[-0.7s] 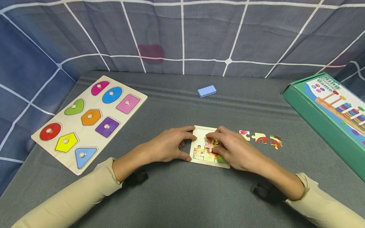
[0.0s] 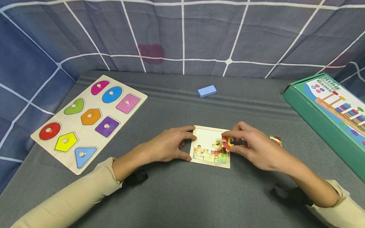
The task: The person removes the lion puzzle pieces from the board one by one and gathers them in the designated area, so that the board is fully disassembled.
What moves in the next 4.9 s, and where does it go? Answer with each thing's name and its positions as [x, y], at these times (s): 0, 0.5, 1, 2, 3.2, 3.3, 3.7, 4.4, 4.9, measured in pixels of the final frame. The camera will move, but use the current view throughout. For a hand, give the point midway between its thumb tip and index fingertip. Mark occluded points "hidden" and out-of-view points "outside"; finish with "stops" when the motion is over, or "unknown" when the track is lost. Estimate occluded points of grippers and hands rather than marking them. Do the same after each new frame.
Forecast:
lion face puzzle piece: [229, 143] [241, 150] [259, 153] [263, 154] hidden hidden [264, 153] stops
right hand: [225, 144] [237, 149] [256, 154] [261, 154] [220, 151] [218, 151] [217, 152] [217, 149] [218, 147]

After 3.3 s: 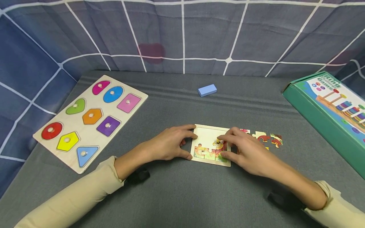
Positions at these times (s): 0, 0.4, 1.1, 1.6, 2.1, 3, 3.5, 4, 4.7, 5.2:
lion mane edge puzzle piece: [221, 145] [221, 146] [220, 145] [219, 144] [224, 145] [251, 149] [266, 153] [277, 155] stops
right hand: [219, 149] [217, 151] [218, 147] [218, 145] [223, 148] [251, 151] [266, 156] [278, 157] stops

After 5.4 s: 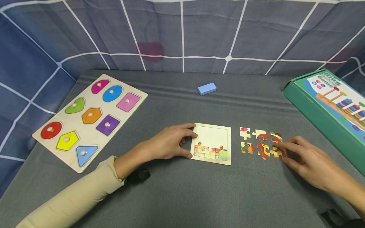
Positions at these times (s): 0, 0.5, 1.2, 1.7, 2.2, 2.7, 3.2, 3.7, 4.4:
orange cub corner puzzle piece: [200, 150] [200, 150] [200, 150] [204, 148] [200, 150] [200, 149] [202, 148] [214, 149] [232, 155]
right hand: [280, 154] [245, 152] [204, 149] [199, 153] [200, 153] [198, 153] [201, 152] [212, 150] [231, 156]

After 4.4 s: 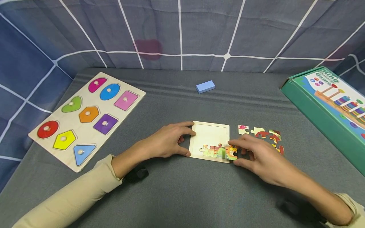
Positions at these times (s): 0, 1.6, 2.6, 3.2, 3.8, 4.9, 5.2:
orange cub corner puzzle piece: [231, 153] [246, 161] stops
right hand: [230, 154] [246, 162] [234, 160] [210, 156] [207, 154] stops

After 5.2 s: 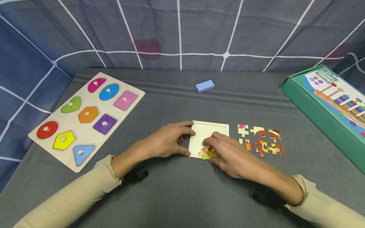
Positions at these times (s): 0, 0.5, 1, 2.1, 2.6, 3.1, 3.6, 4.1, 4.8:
lion body and grass puzzle piece: [208, 153] [208, 153] [213, 151] [244, 156] [258, 161] [266, 164] [264, 164] stops
right hand: [205, 156] [205, 157] [210, 155] [241, 159] [256, 164] [262, 166] [262, 167] [257, 166] [220, 157]

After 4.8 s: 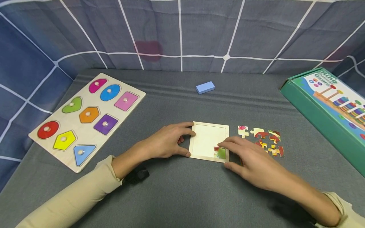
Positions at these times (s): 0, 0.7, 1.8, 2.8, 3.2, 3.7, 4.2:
green corner puzzle piece: [220, 153] [220, 153] [221, 151] [240, 156] [255, 159] [271, 163] hidden
right hand: [220, 158] [215, 158] [213, 155] [232, 160] [246, 161] [263, 166] unknown

